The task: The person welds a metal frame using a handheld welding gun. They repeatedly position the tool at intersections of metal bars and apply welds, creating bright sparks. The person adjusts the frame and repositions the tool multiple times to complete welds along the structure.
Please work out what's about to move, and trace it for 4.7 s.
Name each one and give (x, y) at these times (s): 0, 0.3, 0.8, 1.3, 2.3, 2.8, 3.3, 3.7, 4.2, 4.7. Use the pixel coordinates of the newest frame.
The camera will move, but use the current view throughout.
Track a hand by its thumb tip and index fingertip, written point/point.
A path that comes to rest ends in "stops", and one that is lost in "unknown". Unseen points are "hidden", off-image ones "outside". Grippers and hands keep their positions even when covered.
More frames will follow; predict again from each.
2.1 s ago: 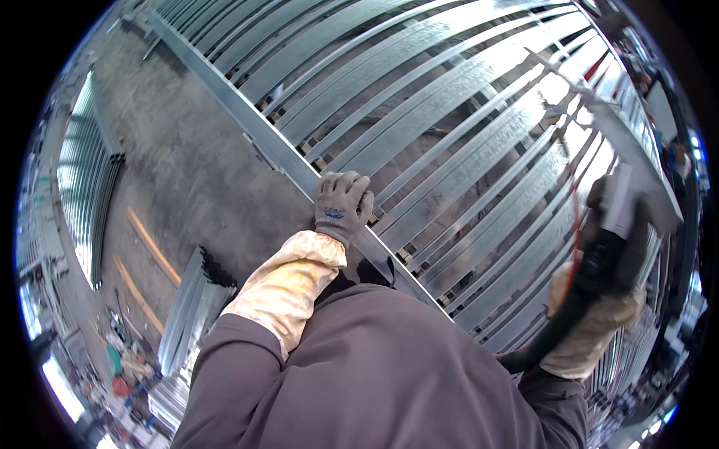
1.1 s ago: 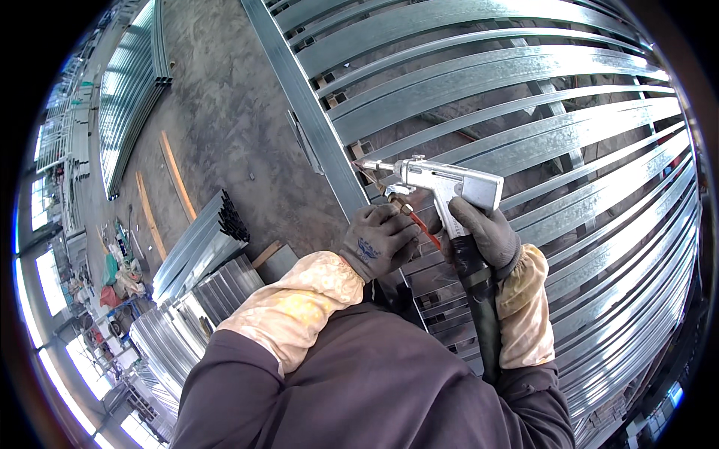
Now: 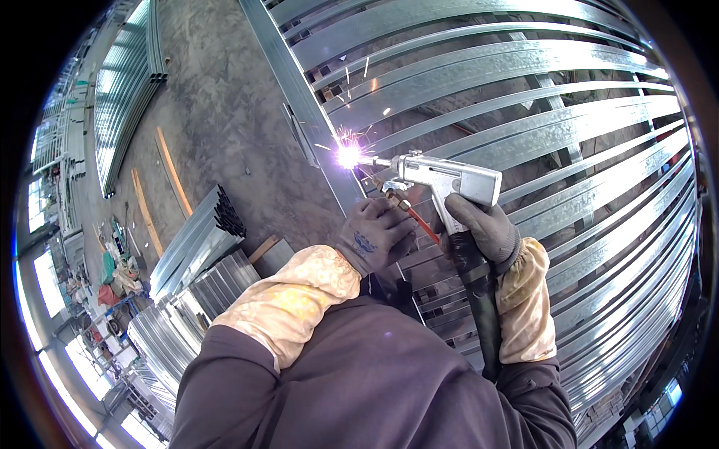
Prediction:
silver handheld welding gun: (446, 182) (447, 183) (449, 187) (455, 190) (457, 202) (454, 200) (453, 200) (453, 201) stops
left hand: (405, 236)/(412, 226) (406, 236)/(411, 226) (406, 235)/(411, 225) (406, 235)/(411, 225) (418, 257)/(417, 221) (417, 255)/(415, 217) (418, 254)/(415, 219) (418, 253)/(413, 218) (418, 251)/(415, 219) (365, 240)/(364, 218)
right hand: (450, 195)/(438, 207) (450, 197)/(439, 207) (451, 203)/(439, 208) (459, 207)/(446, 214) (458, 221)/(446, 215) (455, 220)/(444, 216) (455, 219)/(444, 217) (455, 222)/(442, 217) (455, 224)/(444, 220) (456, 225)/(445, 224)

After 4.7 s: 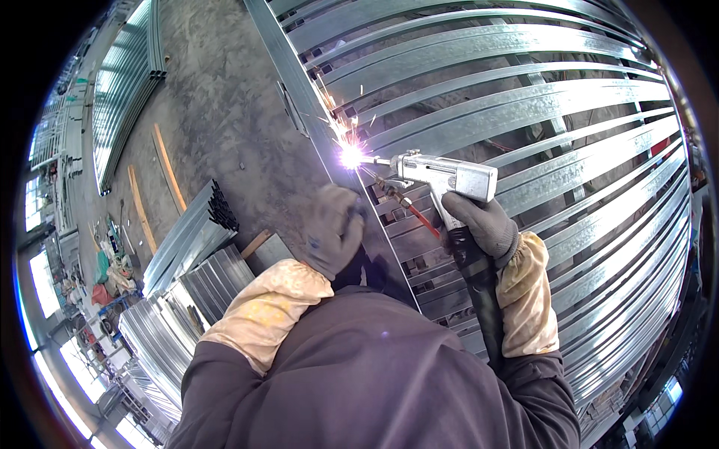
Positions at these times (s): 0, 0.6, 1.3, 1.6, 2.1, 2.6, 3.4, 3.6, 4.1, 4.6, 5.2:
silver handheld welding gun: (444, 178) (445, 183) (450, 191) (451, 195) (453, 200) (454, 206) (456, 214) (459, 217) (458, 187) (443, 175) (442, 176)
left hand: (356, 218)/(355, 195) (336, 177)/(333, 170) (336, 178)/(324, 163) (336, 181)/(324, 165) (335, 180)/(326, 162) (335, 180)/(329, 164) (335, 178)/(333, 165) (335, 179)/(327, 163) (338, 183)/(325, 168) (340, 186)/(326, 173) (338, 183)/(325, 163)
right hand: (444, 196)/(434, 198) (446, 201)/(436, 206) (451, 211)/(439, 213) (450, 214)/(440, 218) (454, 219)/(443, 226) (455, 225)/(442, 223) (457, 235)/(445, 233) (458, 238)/(446, 233) (459, 208)/(445, 213) (443, 192)/(433, 204) (441, 194)/(432, 205)

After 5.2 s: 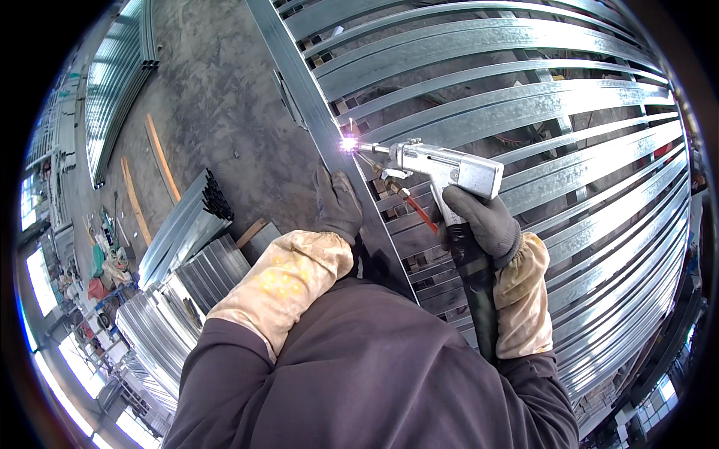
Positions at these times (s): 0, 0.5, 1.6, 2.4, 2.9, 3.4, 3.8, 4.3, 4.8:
silver handheld welding gun: (447, 171) (448, 170) (522, 211) (508, 251) (490, 248) (478, 249) (477, 250) (470, 243) (468, 240)
left hand: (337, 174)/(324, 153) (338, 173)/(326, 152) (372, 196)/(332, 169) (384, 202)/(321, 178) (382, 212)/(328, 183) (456, 168)/(469, 119) (468, 169)/(499, 127) (472, 171)/(504, 137) (470, 170)/(505, 137)
right hand: (446, 189)/(436, 200) (445, 190)/(434, 193) (522, 230)/(503, 237) (508, 271)/(492, 259) (491, 268)/(475, 257) (477, 271)/(458, 252) (472, 274)/(457, 256) (469, 264)/(453, 251) (468, 260)/(452, 246)

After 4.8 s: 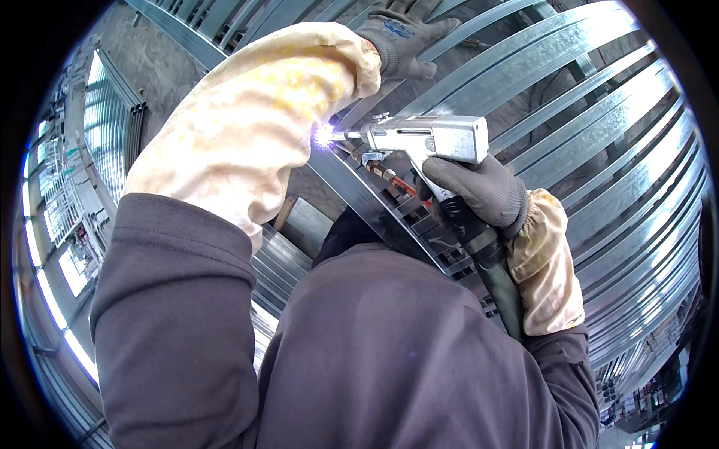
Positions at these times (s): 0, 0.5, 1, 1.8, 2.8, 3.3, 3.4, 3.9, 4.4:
silver handheld welding gun: (424, 140) (425, 142) (427, 144) (432, 150) (449, 172) (447, 167) (447, 167) (450, 171) (457, 175)
left hand: (429, 70)/(453, 21) (432, 70)/(454, 19) (434, 70)/(454, 17) (435, 71)/(453, 14) (468, 126)/(482, 48) (436, 76)/(430, 24) (369, 78)/(350, 35) (312, 149)/(306, 141) (310, 144)/(309, 137)
right hand: (424, 163)/(411, 155) (425, 164)/(413, 157) (427, 168)/(416, 163) (433, 176)/(418, 172) (450, 196)/(435, 190) (448, 192)/(437, 185) (449, 192)/(436, 182) (452, 195)/(437, 191) (459, 197)/(446, 198)

